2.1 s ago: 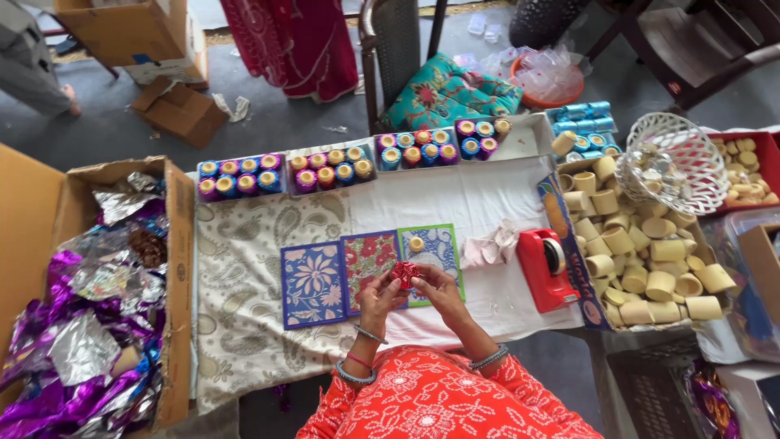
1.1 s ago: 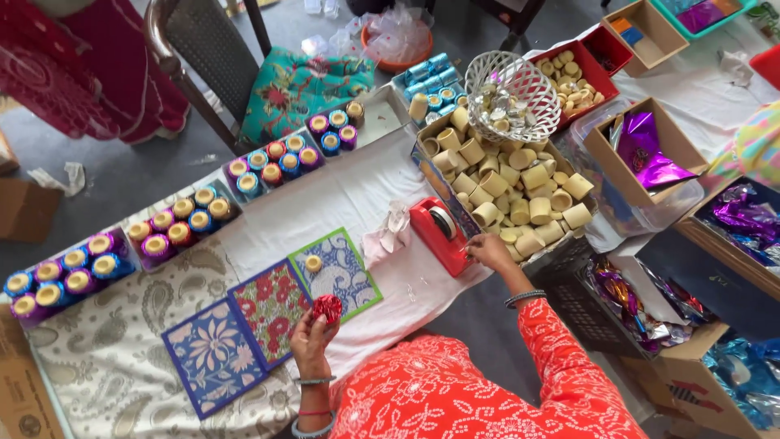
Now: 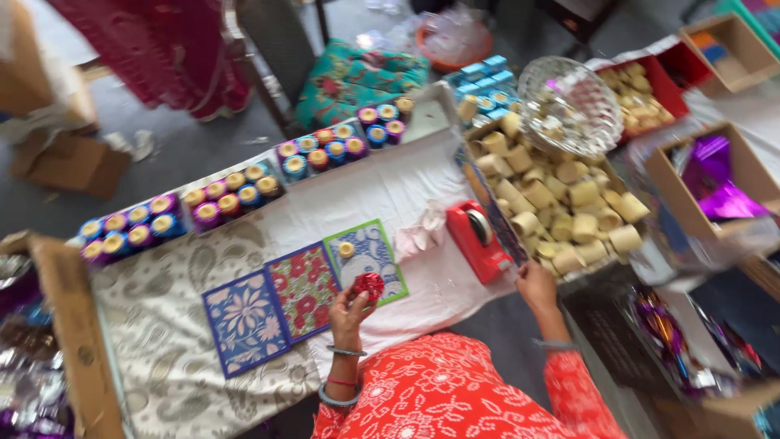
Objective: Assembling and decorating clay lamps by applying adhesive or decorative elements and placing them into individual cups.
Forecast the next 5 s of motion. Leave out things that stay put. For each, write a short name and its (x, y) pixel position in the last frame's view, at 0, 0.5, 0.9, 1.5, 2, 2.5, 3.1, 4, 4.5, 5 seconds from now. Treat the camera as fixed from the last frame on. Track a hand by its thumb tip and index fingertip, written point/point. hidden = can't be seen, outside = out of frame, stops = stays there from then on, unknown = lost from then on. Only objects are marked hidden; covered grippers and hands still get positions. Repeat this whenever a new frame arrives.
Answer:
red foil-wrapped cup: (368, 288) (370, 284) (365, 288) (365, 288) (311, 274) (312, 278) (314, 282) (314, 281) (316, 282) (309, 281)
small round cream lamp: (346, 249) (346, 249) (346, 249) (346, 249) (346, 249) (346, 249) (346, 249) (345, 251) (340, 254) (308, 273)
left hand: (361, 292)/(358, 281) (371, 290)/(364, 280) (373, 292)/(360, 281) (362, 295)/(356, 283) (318, 288)/(307, 269) (330, 290)/(291, 279) (326, 286)/(301, 271) (331, 285)/(292, 273) (328, 285)/(301, 274) (324, 282)/(288, 272)
right hand: (519, 275)/(520, 272) (381, 282)/(388, 280) (371, 284)/(380, 278) (389, 271)/(389, 266) (386, 284)/(385, 280) (354, 280)/(351, 276) (322, 287)/(320, 281) (349, 256)/(346, 244) (342, 261)/(343, 246) (316, 276)/(310, 260)

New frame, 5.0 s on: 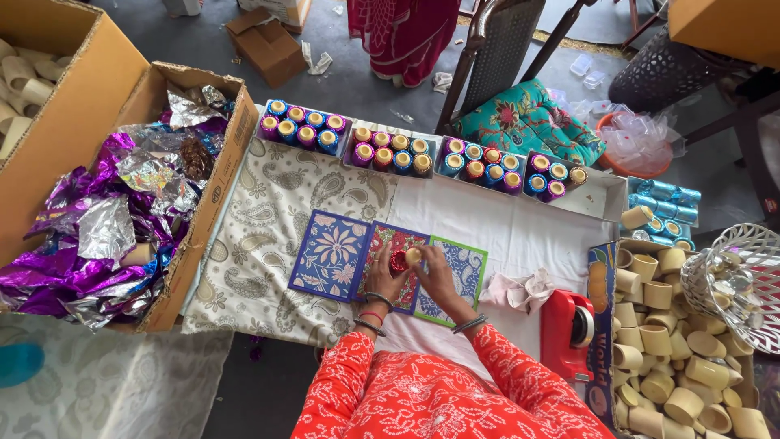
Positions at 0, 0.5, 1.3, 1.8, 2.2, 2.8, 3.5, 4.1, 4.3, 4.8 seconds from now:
small round cream lamp: (413, 255) (426, 262) (401, 263) stops
left hand: (409, 271)/(388, 241) (406, 266)/(396, 246) (387, 265)/(387, 247) (403, 273)/(394, 248) stops
right hand: (412, 262)/(416, 245) (420, 269)/(428, 255) (403, 272)/(404, 257) (399, 270)/(400, 260) (401, 271)/(400, 265) (402, 269)/(400, 264) (402, 263)/(403, 254) (398, 260)/(402, 259) (398, 260)/(401, 259) (406, 256)/(407, 251)

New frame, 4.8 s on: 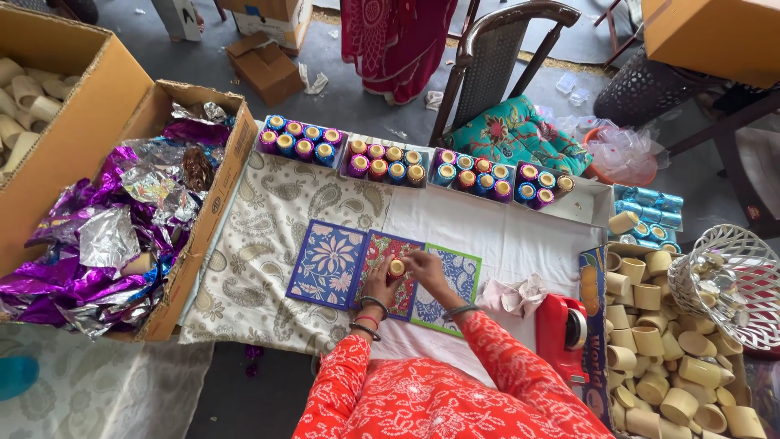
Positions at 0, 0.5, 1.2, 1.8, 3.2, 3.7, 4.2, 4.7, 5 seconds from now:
red foil-wrapped cup: (395, 271) (395, 271) (407, 278) stops
small round cream lamp: (396, 267) (397, 265) (410, 272) stops
left hand: (404, 279)/(391, 252) (405, 282)/(386, 252) (414, 286)/(400, 259) (415, 281)/(404, 266) (411, 277)/(405, 269) (410, 279)/(405, 269) (413, 284)/(406, 267) (407, 289)/(398, 262) (406, 292)/(396, 268)
right hand: (405, 259)/(405, 254) (426, 294)/(424, 291) (422, 270)/(422, 263) (418, 268)/(415, 267) (410, 272)/(417, 273) (410, 270)/(416, 274) (410, 268)/(415, 271) (422, 276)/(424, 261) (410, 289)/(409, 253)

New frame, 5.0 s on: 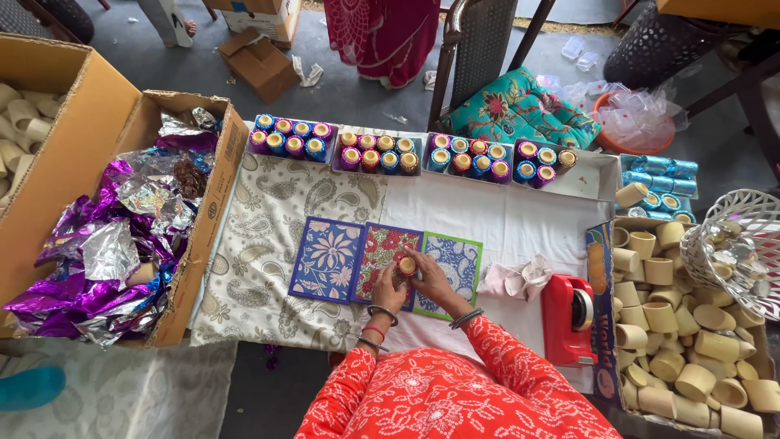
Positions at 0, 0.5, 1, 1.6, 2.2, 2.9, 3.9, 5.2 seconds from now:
left hand: (405, 283)/(394, 261) (410, 272)/(398, 253) (412, 269)/(403, 255) (411, 269)/(404, 258) (400, 282)/(388, 260) (401, 279)/(391, 262) (406, 272)/(400, 257) (382, 292)/(381, 281)
right hand: (407, 281)/(404, 245) (419, 273)/(418, 252) (415, 258)/(415, 257) (414, 260)/(415, 259) (403, 280)/(404, 245) (410, 262)/(415, 249) (407, 264)/(408, 259) (401, 276)/(409, 247)

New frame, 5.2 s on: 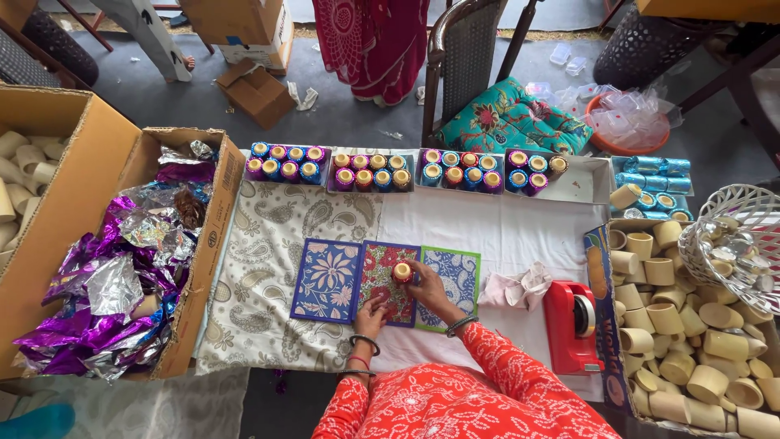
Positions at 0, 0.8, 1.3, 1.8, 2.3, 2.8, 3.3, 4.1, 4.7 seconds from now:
red foil-wrapped cup: (401, 276) (408, 275) (482, 240) (592, 184) (576, 179) (565, 178) stops
small round cream lamp: (402, 271) (409, 271) (483, 236) (597, 182) (581, 175) (565, 175) stops
pale pink cloth: (516, 289) (516, 289) (516, 289) (516, 289) (516, 289) (516, 289) (516, 289) (518, 282) (495, 280)
right hand: (401, 287)/(406, 258) (400, 288)/(404, 252) (466, 246)/(485, 225) (573, 194)/(604, 172) (561, 187)/(585, 171) (553, 193)/(568, 175) (562, 192)/(581, 177) (508, 288)/(523, 280) (483, 300)/(498, 287)

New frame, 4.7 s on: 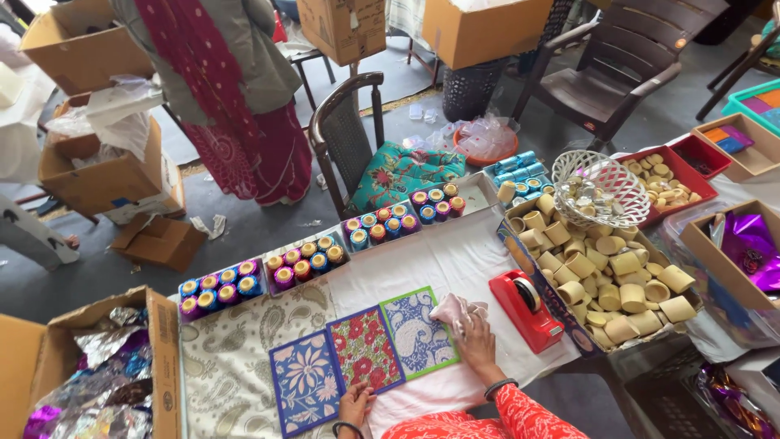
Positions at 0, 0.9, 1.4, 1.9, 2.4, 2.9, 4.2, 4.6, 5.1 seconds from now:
pale pink cloth: (456, 311) (446, 319) (453, 323) (461, 320) (461, 329) (461, 329) (388, 345) (368, 345) (373, 341)
plain beige cup: hidden hidden hidden hidden hidden (525, 267) (373, 354) (365, 362) (369, 356)
left hand: (369, 384)/(369, 376) (296, 421)/(297, 415) outside/(270, 438) (358, 365)/(364, 362) (366, 375)/(368, 372) (398, 373)/(383, 360) (383, 356)/(369, 331) (351, 342)/(372, 355) (356, 341)/(372, 348)
right hand: (454, 333)/(460, 315) (430, 342)/(441, 319) (455, 329)/(455, 325) (468, 345)/(470, 321) (575, 262)/(601, 266) (527, 267)/(533, 267) (380, 335)/(378, 345) (365, 372)/(372, 360) (371, 364)/(377, 354)

